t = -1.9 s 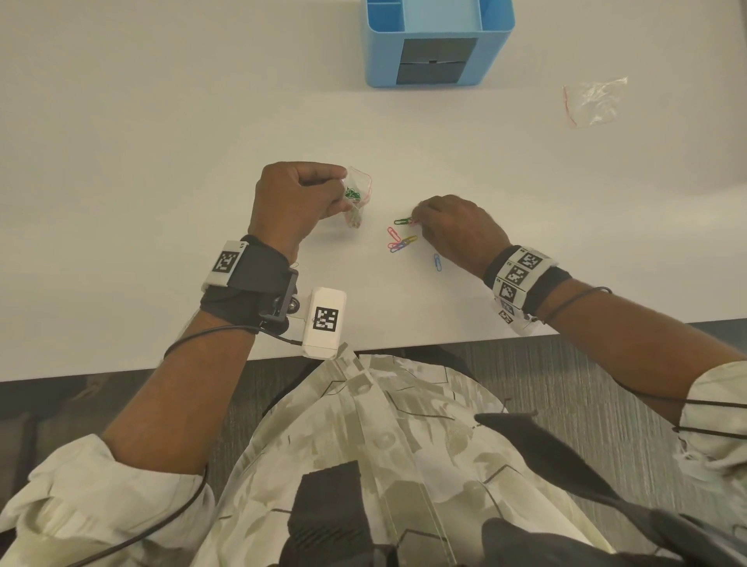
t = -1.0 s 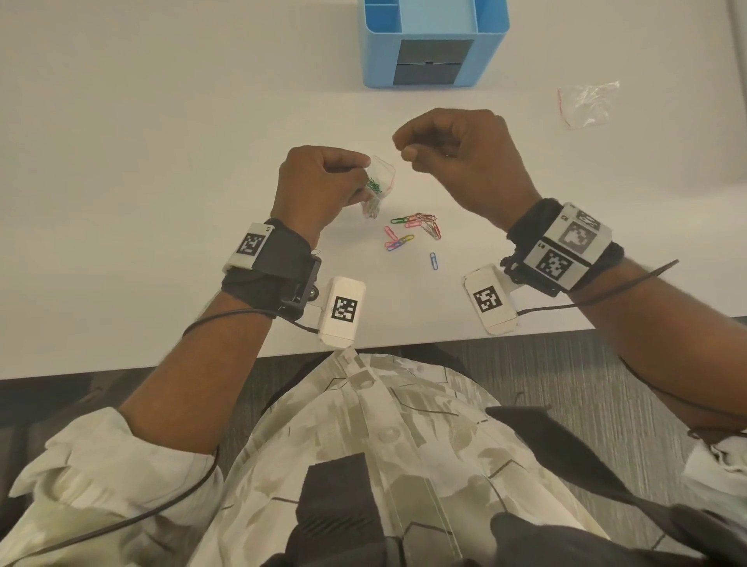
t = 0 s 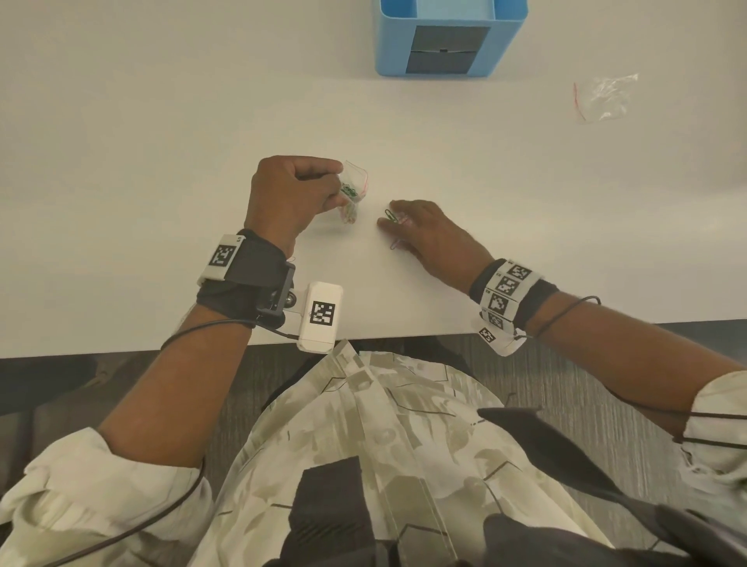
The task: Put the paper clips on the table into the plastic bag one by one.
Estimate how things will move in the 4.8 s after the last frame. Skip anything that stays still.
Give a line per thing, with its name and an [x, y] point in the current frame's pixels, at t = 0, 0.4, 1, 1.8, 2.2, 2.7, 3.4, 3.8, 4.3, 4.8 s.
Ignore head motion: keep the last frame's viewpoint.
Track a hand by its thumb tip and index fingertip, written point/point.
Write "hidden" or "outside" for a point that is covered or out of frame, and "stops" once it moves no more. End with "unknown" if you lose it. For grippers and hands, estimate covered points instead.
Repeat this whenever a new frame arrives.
clear zip bag with paper clips: [351, 191] [355, 194] [382, 198] [367, 203] [362, 204] [362, 202] [362, 193] [385, 196] [392, 197] [374, 183]
bunch of colored paper clips: [393, 216] [404, 219] [420, 223] [420, 223] [412, 216] [412, 210] [412, 201] [409, 159] [406, 177] hidden
left hand: [332, 181]/[338, 168] [335, 185]/[341, 171] [362, 187]/[371, 174] [348, 198]/[357, 184] [343, 194]/[351, 181] [344, 193]/[351, 179] [343, 184]/[352, 171] [365, 187]/[375, 174] [377, 179]/[385, 167] [353, 173]/[362, 159]
right hand: [404, 244]/[388, 221] [423, 224]/[412, 224] [400, 173]/[408, 159] [443, 267]/[441, 246] [430, 206]/[429, 191] [419, 243]/[398, 223] [421, 202]/[412, 191] [417, 153]/[412, 142] [417, 168]/[404, 158] [449, 222]/[453, 205]

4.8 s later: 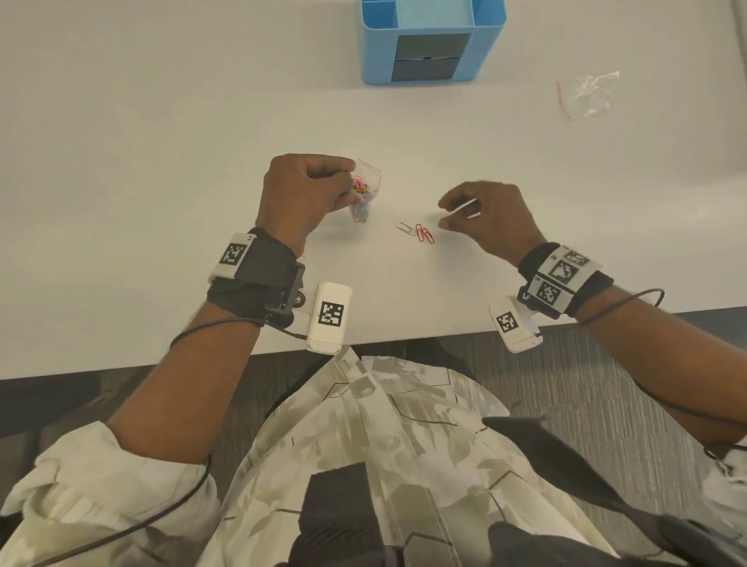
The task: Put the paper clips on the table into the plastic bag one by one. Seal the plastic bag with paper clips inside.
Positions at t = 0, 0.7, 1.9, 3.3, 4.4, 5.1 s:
clear zip bag with paper clips: [364, 189] [340, 207] [381, 203] [373, 200] [383, 187] [416, 183]
red paper clips: [425, 234] [411, 222] hidden hidden hidden hidden
left hand: [343, 181]/[351, 167] [319, 198]/[324, 185] [362, 193]/[370, 181] [352, 192]/[360, 178] [371, 172]/[373, 167] [404, 157]/[403, 147]
right hand: [440, 224]/[444, 208] [400, 240]/[415, 215] [411, 167]/[407, 160] [424, 213]/[416, 215] [388, 202]/[399, 195] [449, 163]/[460, 129]

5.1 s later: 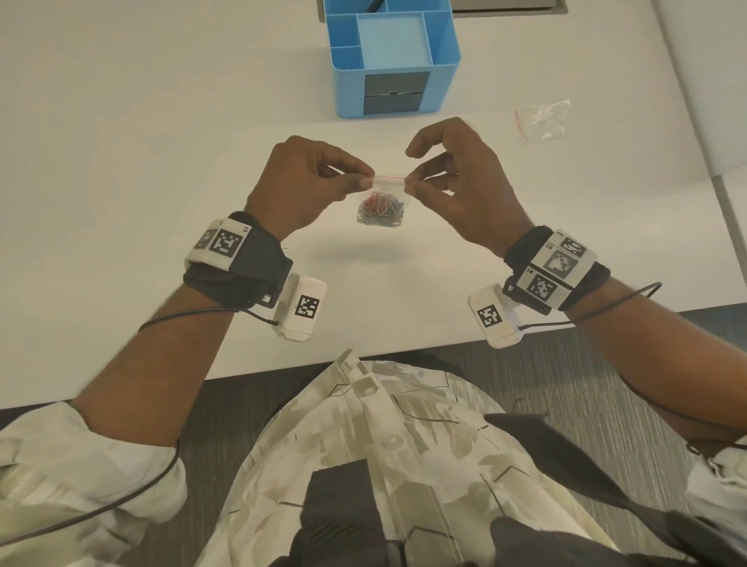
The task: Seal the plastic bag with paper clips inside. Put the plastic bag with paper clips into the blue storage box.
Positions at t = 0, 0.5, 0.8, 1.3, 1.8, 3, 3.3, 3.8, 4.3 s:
clear zip bag with paper clips: [382, 202] [409, 194] [419, 187] [431, 182] [428, 192] [438, 171] [429, 175] [419, 22] [400, 38]
left hand: [370, 179]/[369, 171] [400, 179]/[393, 120] [417, 171]/[409, 117] [418, 167]/[403, 120] [431, 163]/[428, 108] [420, 166]/[409, 139] [407, 163]/[428, 133] outside [384, 77]/[397, 55]
right hand: [410, 183]/[415, 153] [446, 172]/[455, 126] [456, 168]/[464, 126] [468, 161]/[479, 129] [434, 165]/[438, 158] [471, 159]/[472, 153] [465, 159]/[466, 153] outside [418, 67]/[409, 61]

